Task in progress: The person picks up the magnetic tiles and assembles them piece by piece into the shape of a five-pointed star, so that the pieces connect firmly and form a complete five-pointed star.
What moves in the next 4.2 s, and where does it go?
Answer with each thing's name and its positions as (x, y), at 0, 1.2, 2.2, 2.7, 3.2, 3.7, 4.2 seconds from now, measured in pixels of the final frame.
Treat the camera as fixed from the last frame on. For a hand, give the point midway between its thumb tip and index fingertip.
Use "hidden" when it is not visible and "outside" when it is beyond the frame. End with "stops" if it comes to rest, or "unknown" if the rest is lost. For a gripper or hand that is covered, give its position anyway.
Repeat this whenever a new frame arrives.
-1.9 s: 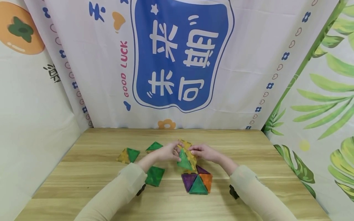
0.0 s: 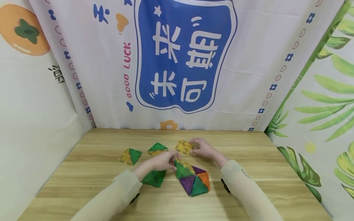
green and yellow magnetic tile pyramid: (184, 169) (179, 176) stops
yellow magnetic tile pyramid: (184, 147) (199, 155) (199, 153) (194, 155) (191, 154) (191, 157) (192, 162)
left hand: (174, 164) (166, 172) (174, 155) (182, 151) (180, 149) (182, 152) (182, 157)
right hand: (184, 147) (194, 160) (193, 154) (187, 158) (189, 148) (190, 149) (190, 155)

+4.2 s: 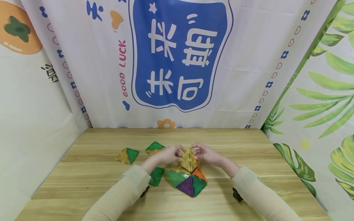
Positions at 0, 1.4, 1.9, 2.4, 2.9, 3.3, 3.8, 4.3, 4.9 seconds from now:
multicolored pentagonal magnetic tile base: (193, 183) (193, 183) (191, 185) (195, 182) (198, 178) (198, 176) (196, 173) stops
green and yellow magnetic tile pyramid: (177, 176) (177, 176) (176, 178) (180, 180) (184, 180) stops
yellow magnetic tile pyramid: (189, 160) (186, 164) (186, 163) (183, 163) (180, 165) (178, 166) (175, 167) stops
green magnetic tile pyramid: (156, 176) (156, 176) (152, 175) (151, 175) (148, 174) stops
left hand: (180, 155) (156, 161) (147, 171) (145, 170) (142, 170) (141, 170) stops
right hand: (187, 153) (185, 169) (183, 174) (186, 172) (187, 169) (187, 167) (186, 166) (183, 167) (183, 167)

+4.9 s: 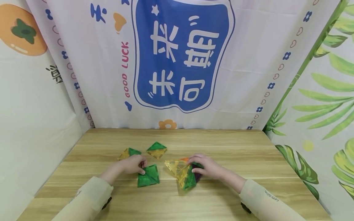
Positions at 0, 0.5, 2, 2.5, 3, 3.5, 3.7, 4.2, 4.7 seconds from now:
green magnetic tile pyramid: (149, 176) (150, 170) (177, 151) (178, 153) (178, 157) stops
left hand: (141, 170) (141, 164) (170, 141) (168, 146) (168, 150) (168, 151) (168, 151) (170, 152) (171, 152)
right hand: (184, 167) (184, 167) (177, 143) (177, 147) (178, 151) (178, 154) (178, 154) (180, 156) (180, 157)

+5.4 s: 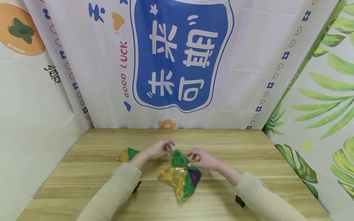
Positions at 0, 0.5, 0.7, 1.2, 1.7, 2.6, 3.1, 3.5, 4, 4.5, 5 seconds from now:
multicolored pentagonal magnetic tile base: (194, 174) (194, 174) (190, 172) (193, 172) (192, 170) (190, 169) (187, 168) stops
green and yellow magnetic tile pyramid: (186, 186) (186, 186) (186, 187) (192, 188) (195, 185) (196, 182) (195, 180) stops
yellow magnetic tile pyramid: (171, 176) (171, 176) (172, 175) (174, 180) (177, 182) stops
green magnetic tile pyramid: (180, 159) (180, 159) (178, 159) (175, 162) (172, 166) (169, 171) (166, 172) stops
green and yellow magnetic tile pyramid: (156, 150) (156, 150) (156, 150) (158, 149) (157, 149) (154, 150) (155, 145) (160, 142) (173, 143) (175, 151) (175, 151)
left hand: (168, 149) (156, 145) (154, 147) (154, 148) (153, 146) (150, 144) (150, 138) (156, 136) (166, 137) (168, 143) (169, 141)
right hand: (181, 160) (175, 170) (175, 171) (178, 173) (179, 172) (179, 172) (178, 171) (179, 163) (177, 149) (178, 148) (177, 145)

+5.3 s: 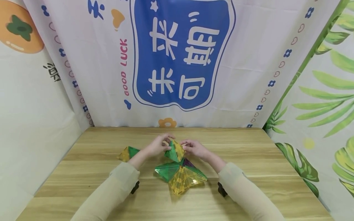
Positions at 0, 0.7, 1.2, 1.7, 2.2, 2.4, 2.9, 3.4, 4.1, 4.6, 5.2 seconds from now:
multicolored pentagonal magnetic tile base: (188, 165) (188, 165) (188, 165) (188, 165) hidden hidden hidden (178, 160) stops
green and yellow magnetic tile pyramid: (195, 176) (195, 176) (195, 176) (195, 176) (193, 177) (193, 174) (192, 167) (192, 166) stops
yellow magnetic tile pyramid: (179, 182) (179, 182) (179, 182) (179, 182) (180, 183) (181, 183) (188, 180) (193, 176) stops
green magnetic tile pyramid: (167, 170) (167, 170) (167, 170) (167, 170) (166, 173) (166, 175) (170, 178) (175, 179) stops
green and yellow magnetic tile pyramid: (175, 151) (176, 155) (174, 158) (174, 158) (173, 158) (172, 159) (169, 162) (167, 166) stops
green and yellow magnetic tile pyramid: (128, 154) (128, 154) (128, 154) (128, 154) (133, 154) (133, 154) (133, 155) (133, 156) (133, 155) (136, 153) (156, 144)
left hand: (169, 143) (169, 149) (165, 148) (142, 142) (129, 150) (128, 150) (129, 151) (129, 151) (130, 155) (133, 145) (154, 134)
right hand: (176, 146) (175, 151) (177, 151) (177, 166) (177, 171) (178, 170) (179, 168) (180, 163) (179, 167) (179, 167) (178, 152)

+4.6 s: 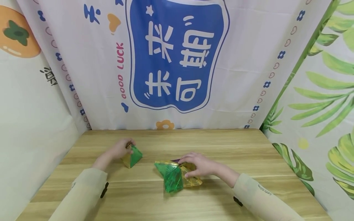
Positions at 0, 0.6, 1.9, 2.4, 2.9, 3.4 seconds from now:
green and yellow magnetic tile pyramid: (132, 156) (153, 146) (173, 151) (174, 153) stops
left hand: (130, 148) (151, 136) (165, 141) (165, 144) (166, 147) (164, 148)
right hand: (176, 169) (175, 154) (175, 147) (176, 150) (176, 154) (180, 152)

